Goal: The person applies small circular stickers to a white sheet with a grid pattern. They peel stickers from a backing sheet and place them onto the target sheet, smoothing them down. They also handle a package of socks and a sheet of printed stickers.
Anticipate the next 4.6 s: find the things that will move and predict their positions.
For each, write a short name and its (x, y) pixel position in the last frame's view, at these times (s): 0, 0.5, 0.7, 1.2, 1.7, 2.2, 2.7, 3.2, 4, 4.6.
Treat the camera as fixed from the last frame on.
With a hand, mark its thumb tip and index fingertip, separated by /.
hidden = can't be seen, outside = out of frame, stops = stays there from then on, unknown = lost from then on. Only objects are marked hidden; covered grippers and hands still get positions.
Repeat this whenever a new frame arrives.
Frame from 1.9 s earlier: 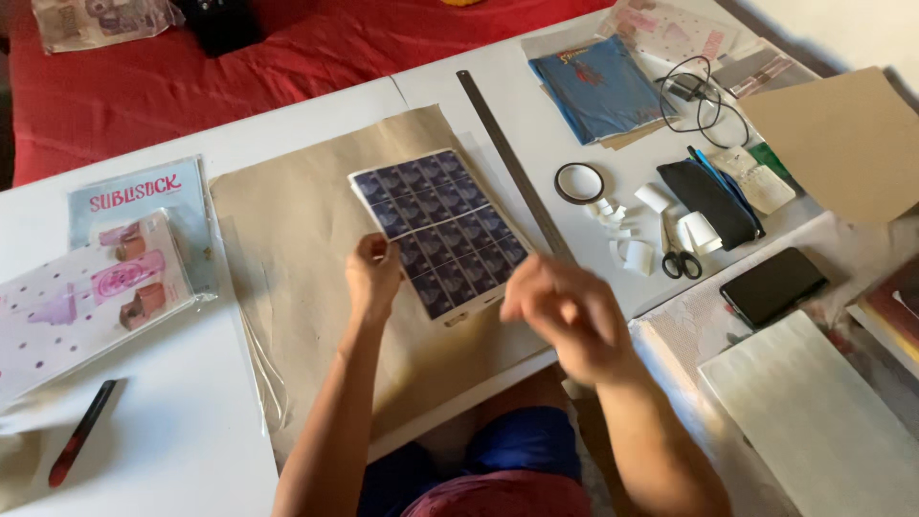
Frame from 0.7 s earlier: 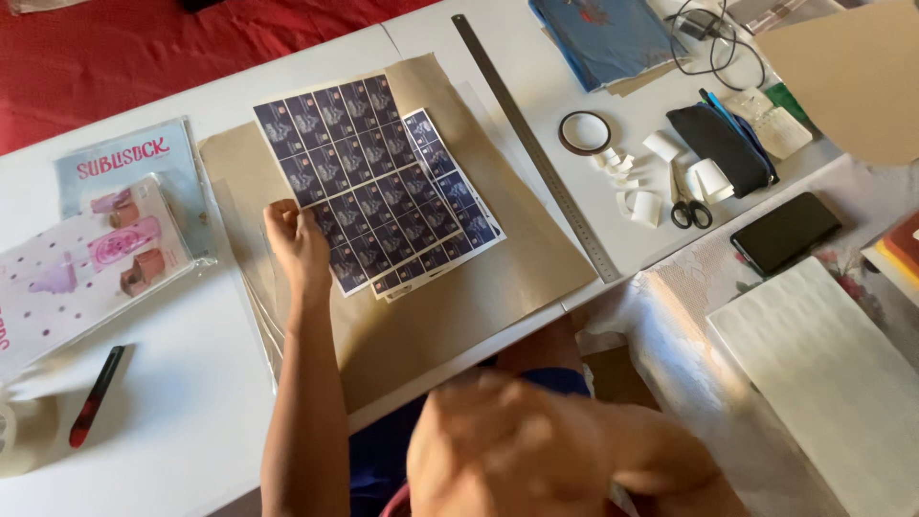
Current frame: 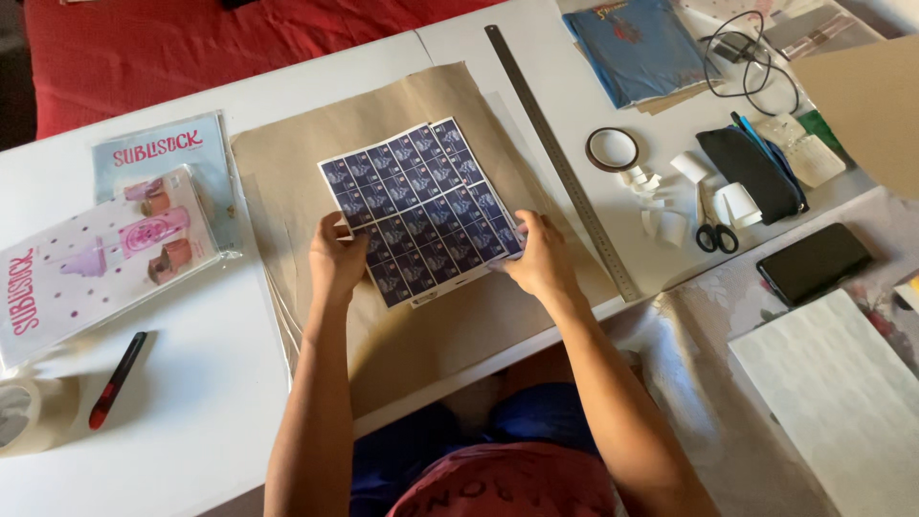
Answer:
navy grid-printed sheet with white back: (418, 210) (430, 200) (431, 201) (369, 194) (292, 292) (332, 256) (411, 219) (458, 208) (445, 193) (445, 193)
navy grid-printed sheet: (462, 161) (464, 156) (469, 153) (342, 166) (365, 192) (383, 213) (464, 192) (495, 163) (496, 154) (496, 154)
colorful assorted sticker sheet: hidden hidden hidden (450, 205) (450, 205) (448, 200) (498, 183) (531, 189) stops
pink dotted Sublistick package: (103, 261) (103, 261) (103, 261) (103, 261) (103, 261) (103, 261) (103, 261) (103, 261) (84, 270) (6, 225)
left hand: (367, 236)/(341, 213) (394, 217)/(362, 210) (395, 213)/(369, 204) (353, 214)/(353, 204) (256, 252)/(258, 242) (282, 230)/(263, 228) (364, 194)/(350, 191) (400, 178)/(387, 181) (154, 286)/(167, 266) outside
right hand: (493, 269)/(518, 218) (500, 247)/(513, 202) (491, 231)/(499, 191) (434, 303)/(418, 286) (427, 358)/(410, 338) (479, 253)/(519, 189) (525, 238)/(544, 189) (555, 231)/(573, 199) (475, 343)/(472, 327) (458, 371)/(456, 368)

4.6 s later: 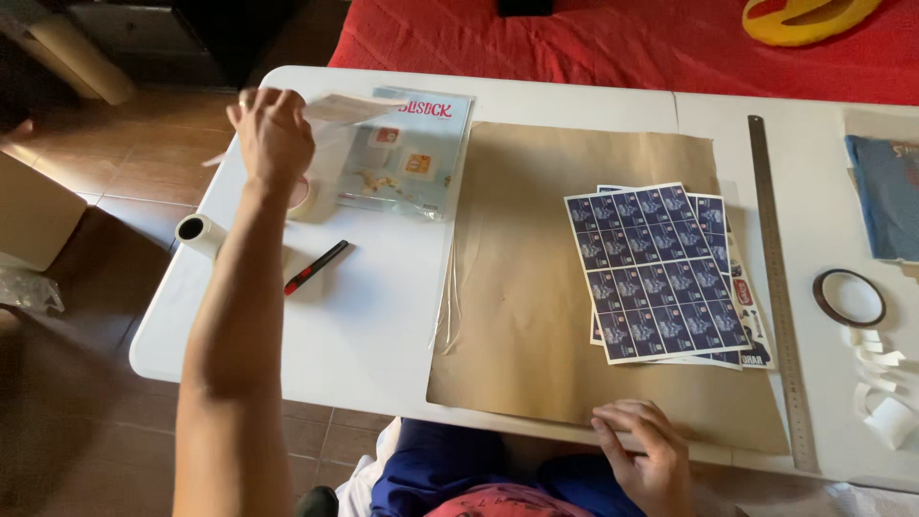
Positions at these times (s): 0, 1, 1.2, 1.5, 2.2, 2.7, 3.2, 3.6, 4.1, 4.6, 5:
pink dotted Sublistick package: (323, 122) (260, 101) (302, 103) (316, 95) (368, 128) stops
light blue Sublistick package: (409, 152) (409, 152) (409, 152) (409, 152) (422, 85) (605, 300) (597, 338) (619, 348) (633, 351) (661, 351) (667, 336)
left hand: (292, 117)/(296, 109) (245, 135)/(231, 123) (279, 146)/(268, 135) (342, 131)/(319, 132) (400, 120)/(379, 113) (528, 316)/(563, 302) (575, 396)/(599, 380) (506, 362)/(523, 345) (536, 340)/(532, 340) (601, 357)/(590, 356) (637, 350)/(624, 342)

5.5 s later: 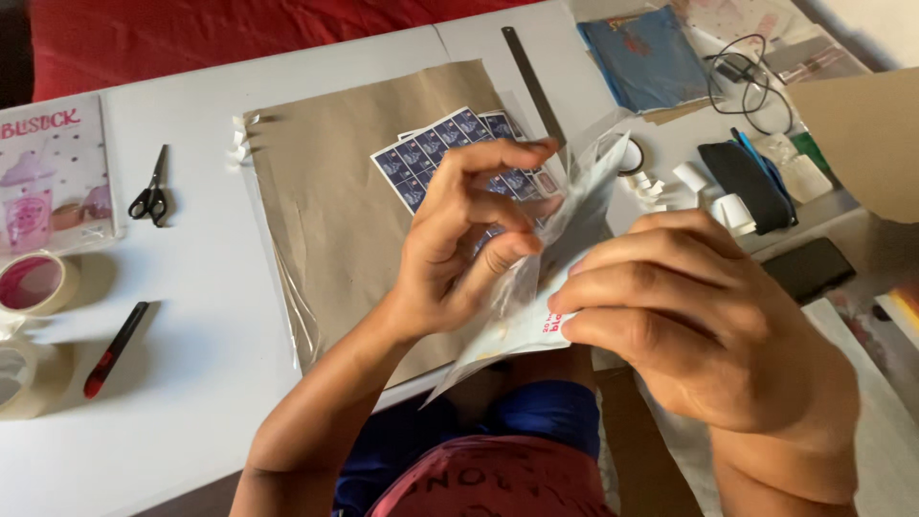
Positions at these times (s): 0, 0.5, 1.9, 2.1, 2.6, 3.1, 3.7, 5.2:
light blue Sublistick package: (546, 266) (566, 342) (549, 315) (550, 322) (547, 332) (544, 327) (505, 333) (519, 344)
blank white sheet: hidden hidden hidden hidden hidden (590, 358) (600, 372) (675, 425)
left hand: (518, 237)/(532, 238) (559, 511)/(540, 313) (428, 342)/(479, 311) (419, 343)/(481, 317) (428, 349)/(479, 328) (431, 353)/(478, 329) (451, 359)/(460, 335) (410, 358)/(467, 331)
right hand: (592, 312)/(572, 323) (650, 433)/(626, 420) (590, 357)/(595, 359) (601, 360)/(594, 369) (575, 368)/(587, 363) (594, 368)/(602, 341) (604, 417)/(617, 414) outside/(730, 502)

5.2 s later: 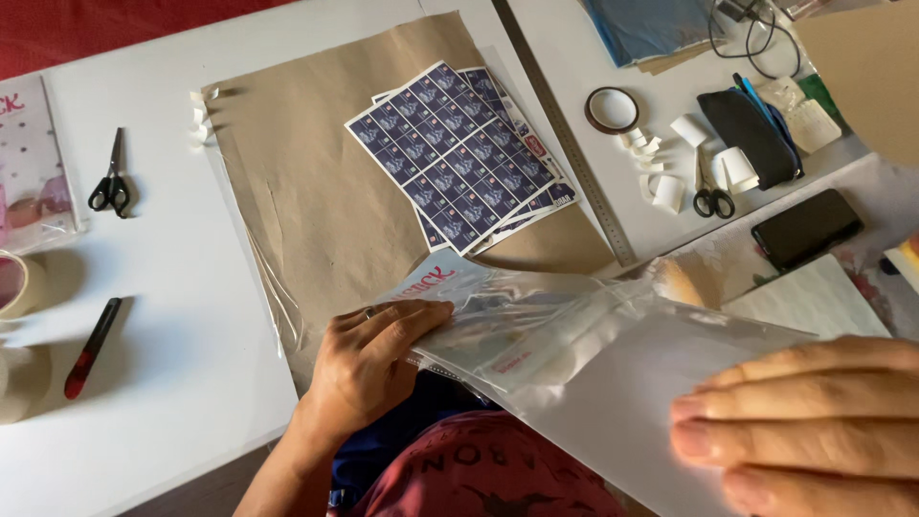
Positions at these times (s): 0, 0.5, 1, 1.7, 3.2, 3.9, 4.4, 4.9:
light blue Sublistick package: (495, 323) (465, 317) (450, 253) (475, 271) outside outside stops
blank white sheet: (661, 402) (688, 422) (710, 438) (618, 392) hidden hidden (372, 258) (344, 263)
left hand: (386, 341)/(442, 310) (364, 333)/(415, 314) (354, 279)/(353, 269) (378, 270)/(383, 263) (52, 168)/(28, 160) (241, 177)/(247, 163) (206, 306)/(293, 267) (287, 298)/(259, 286)

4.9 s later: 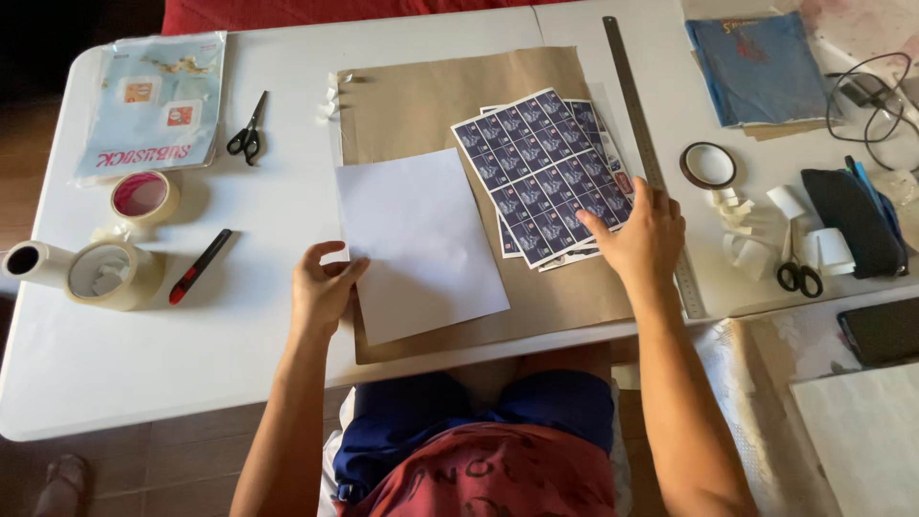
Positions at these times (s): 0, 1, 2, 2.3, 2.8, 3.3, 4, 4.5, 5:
navy grid-printed sheet with white back: (541, 175) (552, 174) (428, 246) (424, 218) (458, 198) (459, 185) (434, 188) (415, 173) (414, 144)
blank white sheet: (421, 244) (421, 238) (433, 153) (428, 100) (458, 198) (459, 185) (434, 188) (415, 173) (414, 144)
left hand: (365, 262)/(342, 246) (366, 262)/(333, 238) (380, 257)/(345, 222) (376, 245)/(358, 212) (401, 236)/(379, 207) (389, 246)/(387, 237) (377, 237)/(374, 233) (395, 268)/(406, 230) (386, 236)/(402, 228)
right hand: (584, 217)/(637, 180) (602, 230)/(630, 196) (389, 328)/(387, 312) (466, 252)/(512, 195) (517, 192)/(558, 147) (509, 223)/(534, 205) (527, 256)/(556, 193) (510, 271)/(571, 195) (524, 222)/(552, 187)

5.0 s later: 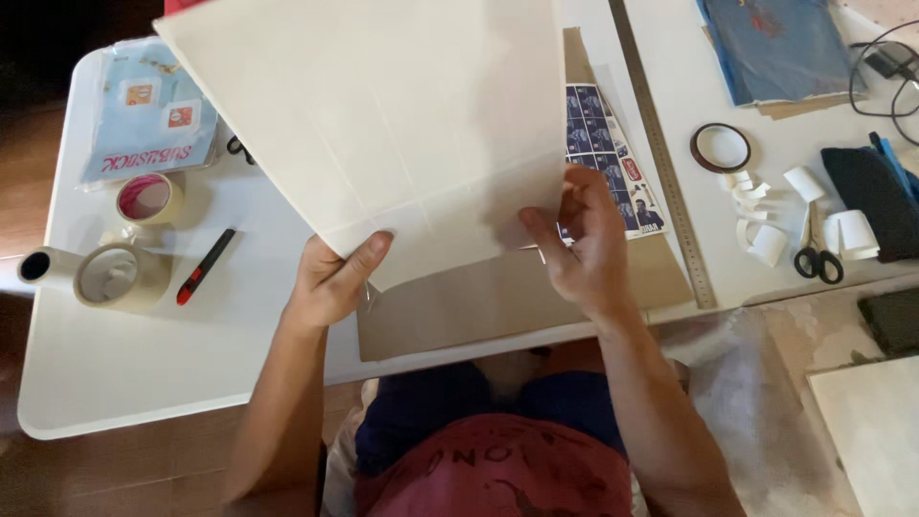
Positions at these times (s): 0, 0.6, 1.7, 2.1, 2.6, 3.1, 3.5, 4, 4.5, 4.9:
navy grid-printed sheet with white back: (409, 136) (428, 157) (438, 249) (449, 252) (451, 248) (474, 247) (464, 250) (458, 238) stops
blank white sheet: (409, 136) (431, 158) hidden hidden hidden hidden hidden hidden hidden hidden
small piece of white tape: (742, 233) (742, 233) (742, 233) (742, 233) (742, 233) (742, 233) (743, 226) (745, 218) (715, 210) (625, 299)
left hand: (384, 233)/(400, 224) (404, 222)/(414, 227) (363, 196)/(346, 167) (369, 184)/(366, 172) (370, 181)/(364, 170) (375, 178)/(373, 171) (372, 178)/(370, 173) (368, 170)/(349, 158) (562, 270)/(572, 243) (599, 279)/(611, 280)
right hand: (524, 214)/(552, 176) (481, 236)/(512, 196) (515, 293)/(519, 259) (518, 304)/(527, 265) (522, 324)/(530, 289) (533, 322)/(532, 310) (698, 238)/(715, 232) (737, 222)/(737, 214) (716, 212)/(713, 216) (629, 310)/(627, 322)

